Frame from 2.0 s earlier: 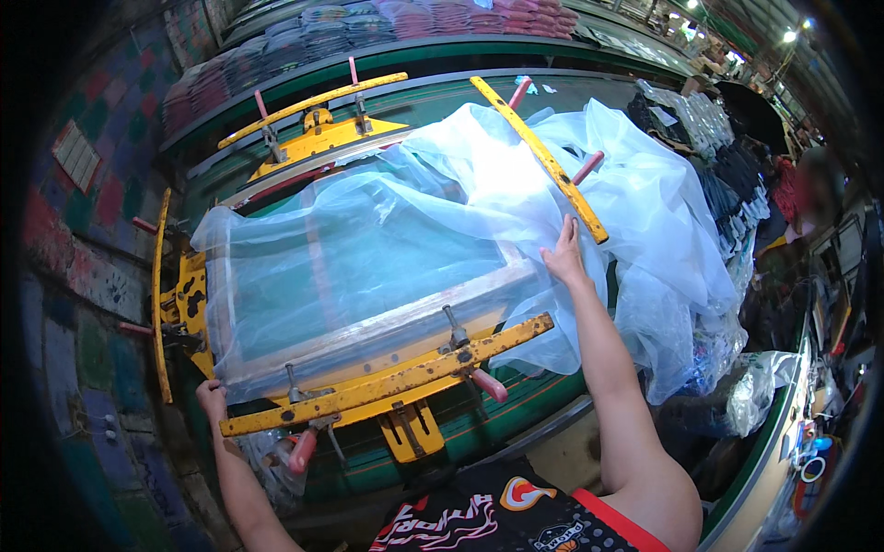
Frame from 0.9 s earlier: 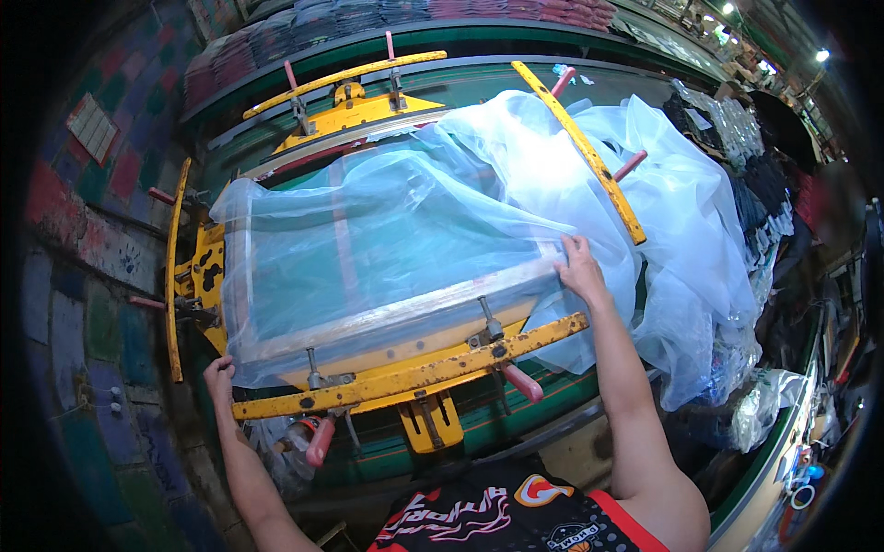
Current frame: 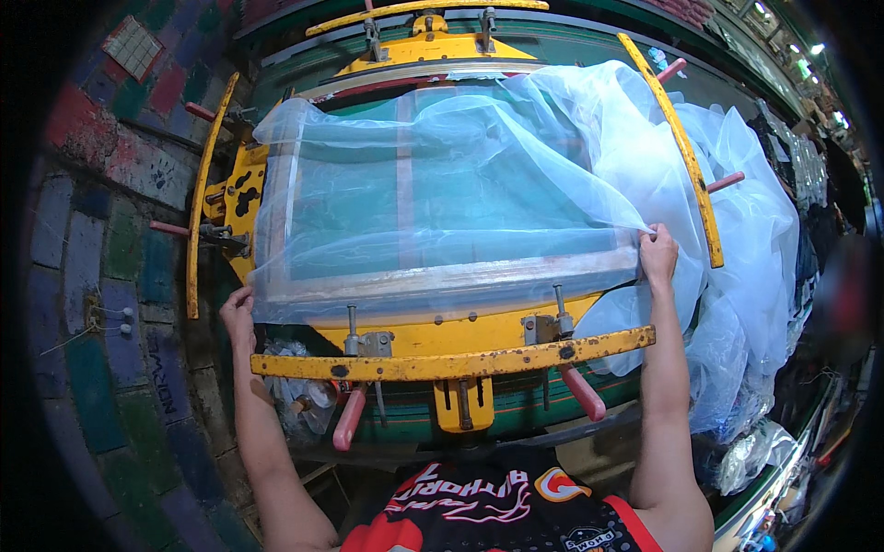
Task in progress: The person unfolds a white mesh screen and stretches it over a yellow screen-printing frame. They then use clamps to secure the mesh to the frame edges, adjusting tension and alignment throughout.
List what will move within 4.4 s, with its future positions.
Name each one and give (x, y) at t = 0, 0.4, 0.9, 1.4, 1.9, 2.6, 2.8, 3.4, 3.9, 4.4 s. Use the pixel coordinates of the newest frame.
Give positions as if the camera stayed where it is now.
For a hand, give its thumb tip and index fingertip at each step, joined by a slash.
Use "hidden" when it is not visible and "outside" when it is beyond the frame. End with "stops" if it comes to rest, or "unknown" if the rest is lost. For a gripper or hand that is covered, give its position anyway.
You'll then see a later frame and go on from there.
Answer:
white mesh fabric: (525, 207) (539, 216) (530, 205) (505, 195) (501, 197) stops
yellow clamp bar: (453, 366) (453, 366) (453, 366) (453, 366) (453, 366) (421, 389) (417, 377) (425, 291) (431, 318) (434, 320)
left hand: (251, 300)/(251, 291) (251, 300)/(251, 287) (256, 300)/(253, 283) (262, 305)/(261, 286) (262, 310)/(260, 290) stops
right hand: (645, 233)/(651, 229) (637, 247)/(659, 217) (640, 270)/(645, 240) (598, 300)/(591, 258) (603, 326)/(598, 288) (601, 379)/(601, 351) (604, 353)/(609, 335) (584, 300)/(580, 285) (574, 312)/(579, 300) (579, 317)/(576, 299)

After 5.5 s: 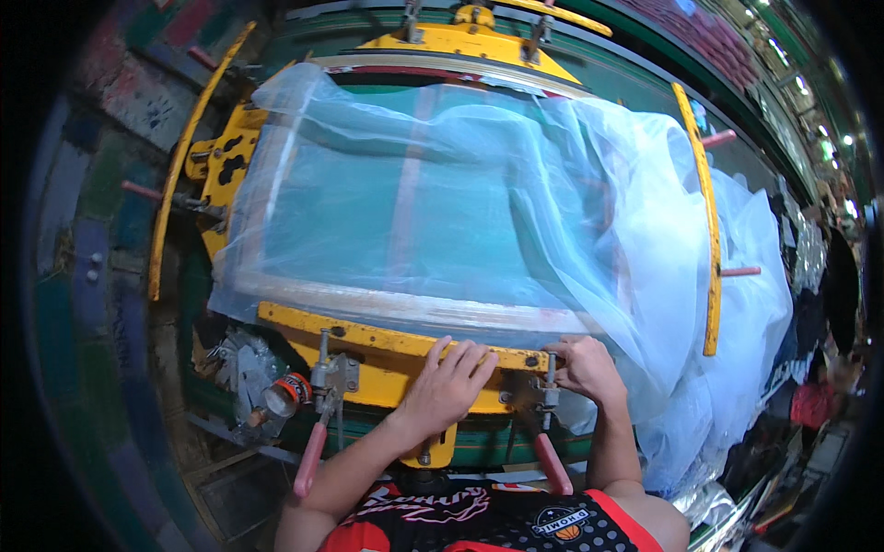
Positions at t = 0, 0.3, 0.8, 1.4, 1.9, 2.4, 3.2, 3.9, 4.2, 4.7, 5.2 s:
white mesh fabric: (511, 221) (511, 221) (527, 234) (534, 230) (533, 230) (534, 230) (514, 235) (505, 238) (505, 238) (505, 238) (504, 217)
yellow clamp bar: (407, 344) (417, 348) (446, 349) (447, 337) (446, 336) (443, 337) (436, 333) (426, 329) stops
left hand: (479, 382)/(492, 354) (480, 372)/(490, 345) (481, 368)/(490, 339) (482, 354)/(489, 324) (482, 353)/(487, 324) (481, 354)/(487, 326) (474, 351)/(482, 323) (443, 528)/(459, 495) (301, 551)/(310, 520) (194, 351)/(199, 342) (233, 280)/(233, 282)
right hand: (551, 373)/(549, 353) (546, 376)/(545, 355) (619, 333)/(623, 315) (636, 303)/(659, 286) (660, 307)/(664, 300) (655, 302)/(660, 297) (619, 338)/(626, 329) (578, 365)/(579, 366) (585, 391)/(587, 390) (510, 447)/(528, 452) (452, 463)/(472, 466)

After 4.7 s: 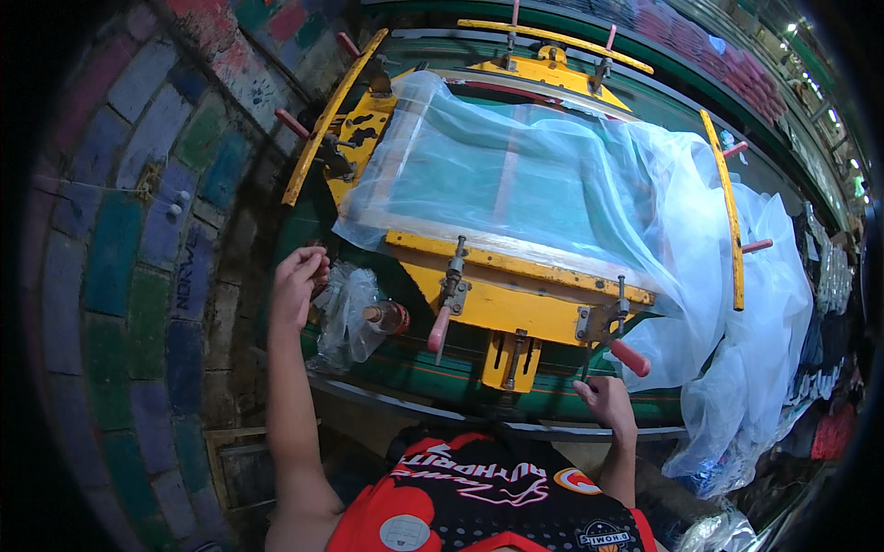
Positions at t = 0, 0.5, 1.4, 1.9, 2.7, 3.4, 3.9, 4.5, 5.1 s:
white mesh fabric: (580, 200) (577, 203) (585, 210) (585, 210) (608, 218) (582, 209) stops
left hand: (316, 256)/(321, 251) (344, 228)/(342, 231) (328, 248)/(328, 246) (346, 255)/(351, 255) (380, 230)/(388, 231) (382, 237)/(384, 228) (383, 230)/(383, 223) (341, 241)/(342, 239) (304, 293)/(307, 288)
right hand: (578, 386)/(592, 396) (530, 394)/(545, 403) (528, 419)/(541, 417) (554, 405)/(560, 406) (648, 306)/(636, 312) (659, 299)/(657, 302) (657, 302)/(658, 309) (672, 307)/(664, 310) (505, 390)/(507, 387)

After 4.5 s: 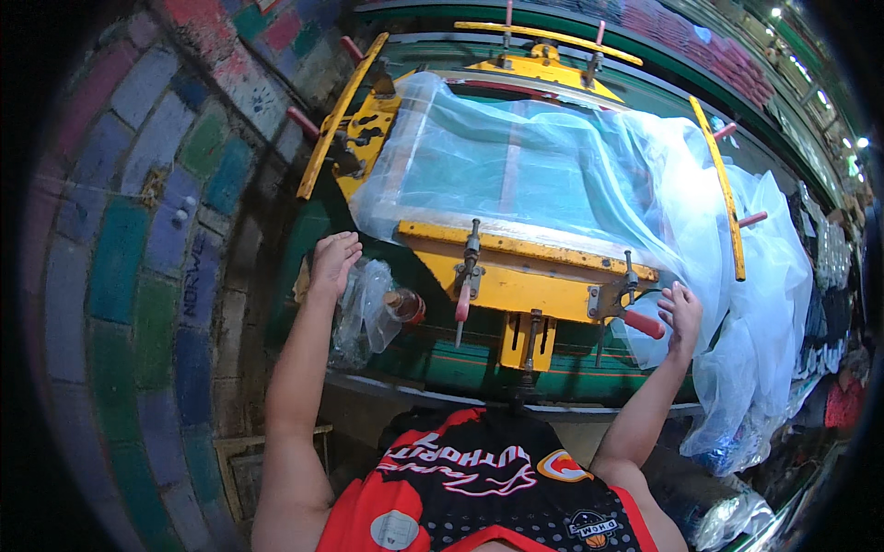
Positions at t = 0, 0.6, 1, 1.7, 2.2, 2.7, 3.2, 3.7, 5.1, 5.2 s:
small black spacer block: hidden hidden hidden hidden hidden hidden (487, 138) (485, 232) stops
left hand: (353, 235)/(354, 234) (321, 284)/(323, 279) (329, 236)/(333, 232) (335, 251)/(340, 249) (343, 252)/(348, 250) (342, 256)/(346, 255) (377, 292)/(384, 285) (464, 296)/(474, 318) (473, 328)/(455, 289) (495, 333)/(484, 297)
right hand: (677, 281)/(669, 286) (533, 354)/(534, 352) (370, 272)/(374, 266) (386, 132)/(381, 124) (386, 138)/(385, 135) (385, 130)/(387, 127) (509, 140)/(504, 142) (489, 233)/(487, 224) (512, 284)/(515, 271) (528, 305)/(529, 290)

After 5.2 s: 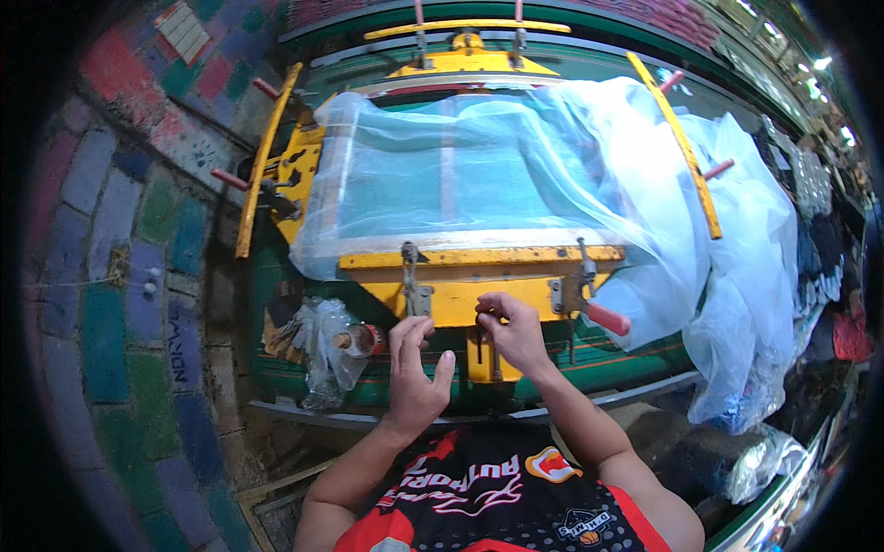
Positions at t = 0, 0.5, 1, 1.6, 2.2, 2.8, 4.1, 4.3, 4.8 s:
red-handled toggle clamp: (412, 301) (412, 301) (412, 301) (412, 301) (412, 301) (412, 318) (423, 319) stops
small black spacer block: (483, 309) (552, 328) (554, 257) (557, 255) (562, 255) (562, 255) hidden hidden hidden
left hand: (449, 357)/(429, 323) (538, 323)/(536, 317) (548, 255)/(547, 254) (550, 254)/(544, 255) (533, 343)/(521, 322) (426, 364)/(408, 342) (256, 440)/(253, 422) (239, 425)/(238, 407) (216, 362)/(221, 342)
right hand: (483, 318)/(481, 301) (567, 339)/(569, 319) (603, 320)/(606, 318) (587, 358)/(594, 339) (563, 333)/(585, 312) (556, 340)/(563, 332) (281, 407)/(287, 403) (281, 386)/(291, 387) (278, 383)/(290, 392)

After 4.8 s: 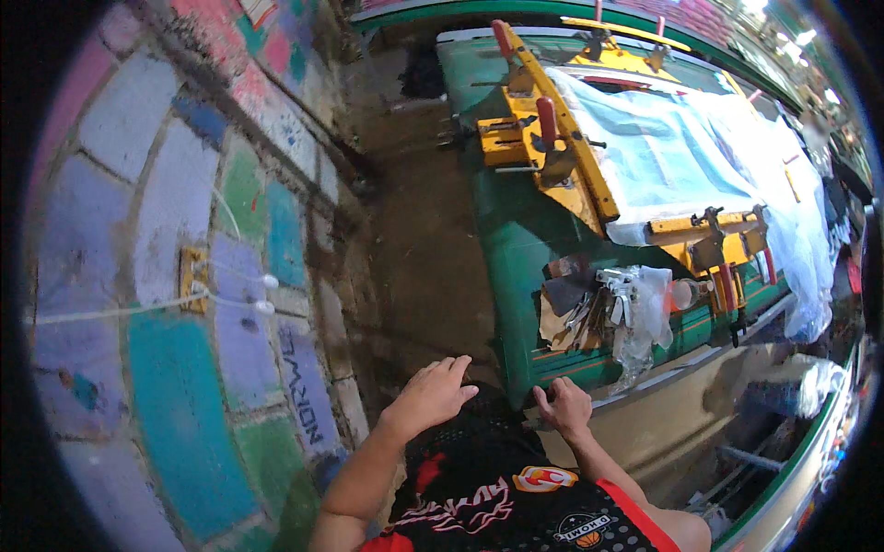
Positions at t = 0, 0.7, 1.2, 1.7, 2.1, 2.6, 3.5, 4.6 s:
white mesh fabric: (704, 159) (704, 159) (704, 159) (704, 159) (704, 159) (681, 174) (666, 166) (665, 171)
yellow clamp bar: (564, 117) (564, 117) (564, 117) (564, 117) (564, 117) (564, 117) (532, 107) (578, 117)
left hand: (474, 391)/(464, 361) (447, 258)/(457, 235) (513, 194)/(527, 182) (514, 104)/(545, 103) (537, 49)/(541, 52) (558, 89)/(557, 87) (527, 61)/(536, 59) (522, 75)/(535, 69)
right hand: (538, 390)/(554, 395) (529, 347)/(529, 359) (537, 322)/(536, 331) (571, 137)/(583, 126) (495, 76)/(517, 69) (500, 80)/(515, 79) (528, 108)/(545, 101) (570, 116)/(586, 107)

